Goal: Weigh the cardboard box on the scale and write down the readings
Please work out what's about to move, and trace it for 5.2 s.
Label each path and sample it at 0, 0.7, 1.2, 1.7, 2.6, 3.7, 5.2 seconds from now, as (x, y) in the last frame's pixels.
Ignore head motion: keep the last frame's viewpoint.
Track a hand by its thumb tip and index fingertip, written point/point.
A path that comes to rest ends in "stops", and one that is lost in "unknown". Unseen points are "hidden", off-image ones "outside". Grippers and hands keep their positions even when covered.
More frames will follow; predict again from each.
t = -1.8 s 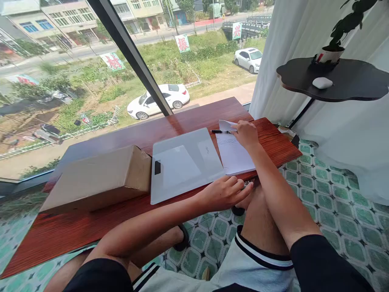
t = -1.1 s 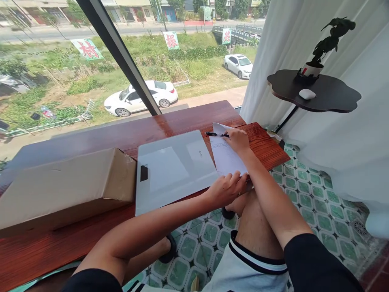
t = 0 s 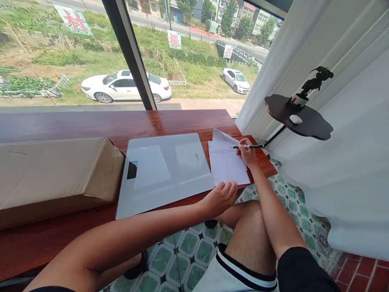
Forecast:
black pen: (247, 147) (249, 147) (248, 147) (249, 147) (249, 147) (235, 152) (215, 161)
left hand: (232, 193)/(236, 184) (231, 195)/(236, 186) (231, 194)/(237, 185) (231, 194)/(236, 185) (231, 194)/(237, 184) (233, 193)/(237, 185) (188, 200)/(198, 191)
right hand: (240, 145)/(240, 144) (236, 145)/(240, 151) (236, 145)/(239, 151) (237, 145)/(239, 151) (237, 145)/(238, 150) (234, 147)/(233, 142) (214, 147)/(212, 145)

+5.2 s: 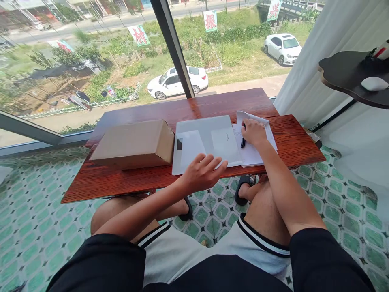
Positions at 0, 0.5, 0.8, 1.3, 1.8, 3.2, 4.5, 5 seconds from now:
black pen: (244, 140) (240, 139) (237, 138) (234, 141) stops
brown cardboard box: (134, 144) (134, 144) (134, 144) (134, 144) (134, 144) (138, 145) (127, 142) (129, 131)
left hand: (217, 169)/(226, 163) (174, 154)/(182, 151) (169, 152)/(176, 148) (149, 148)/(158, 144) (109, 140)/(121, 134) (105, 143)/(106, 142) (89, 139)/(96, 140) (90, 137)/(85, 125)
right hand: (244, 127)/(242, 126) (243, 128)/(241, 126) (244, 127)/(242, 126) (242, 122)/(244, 118) (193, 126)/(194, 121) (147, 157)/(154, 137) (143, 152)/(149, 140) (158, 129)/(163, 126)

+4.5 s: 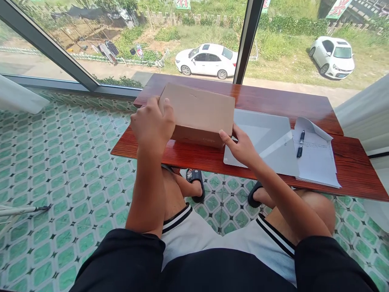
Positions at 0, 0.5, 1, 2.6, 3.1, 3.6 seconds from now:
brown cardboard box: (197, 114) (216, 105) (248, 104) (279, 123) (282, 125) (289, 126)
left hand: (168, 100)/(167, 102) (188, 100)/(181, 84) (213, 110)/(208, 85) unknown
right hand: (220, 132)/(219, 120) (252, 114)/(242, 110) (285, 108)/(273, 117) (318, 126)/(307, 130) (321, 125)/(308, 127) (348, 123)/(325, 123)

